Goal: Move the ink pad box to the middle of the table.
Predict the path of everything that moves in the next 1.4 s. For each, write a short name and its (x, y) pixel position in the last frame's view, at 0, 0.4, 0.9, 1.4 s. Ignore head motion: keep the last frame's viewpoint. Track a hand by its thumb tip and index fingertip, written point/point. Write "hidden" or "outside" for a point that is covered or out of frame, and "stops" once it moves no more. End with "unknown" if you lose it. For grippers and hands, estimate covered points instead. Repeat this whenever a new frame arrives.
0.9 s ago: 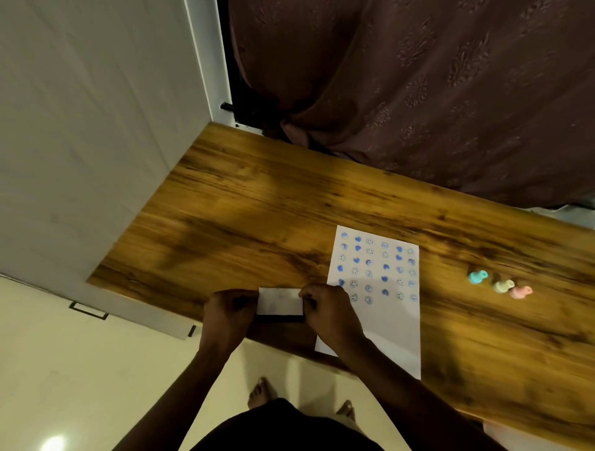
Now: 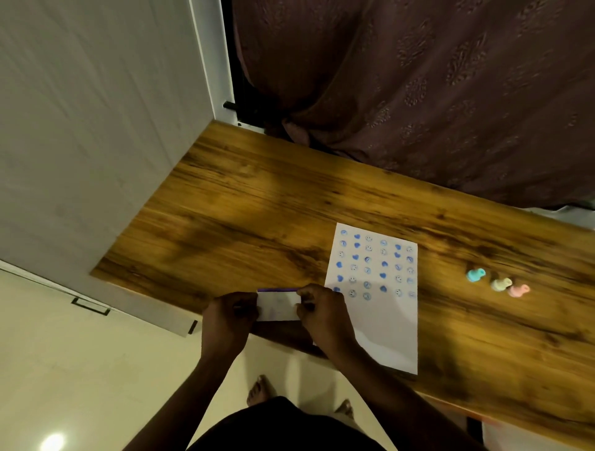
white ink pad box: (278, 305) (279, 302) (314, 288) (445, 311)
left hand: (254, 309)/(256, 300) (258, 307)/(256, 295) (297, 291)/(293, 279) (427, 306)/(425, 291)
right hand: (297, 304)/(298, 292) (298, 298)/(299, 287) (334, 285)/(335, 270) (467, 312)/(471, 306)

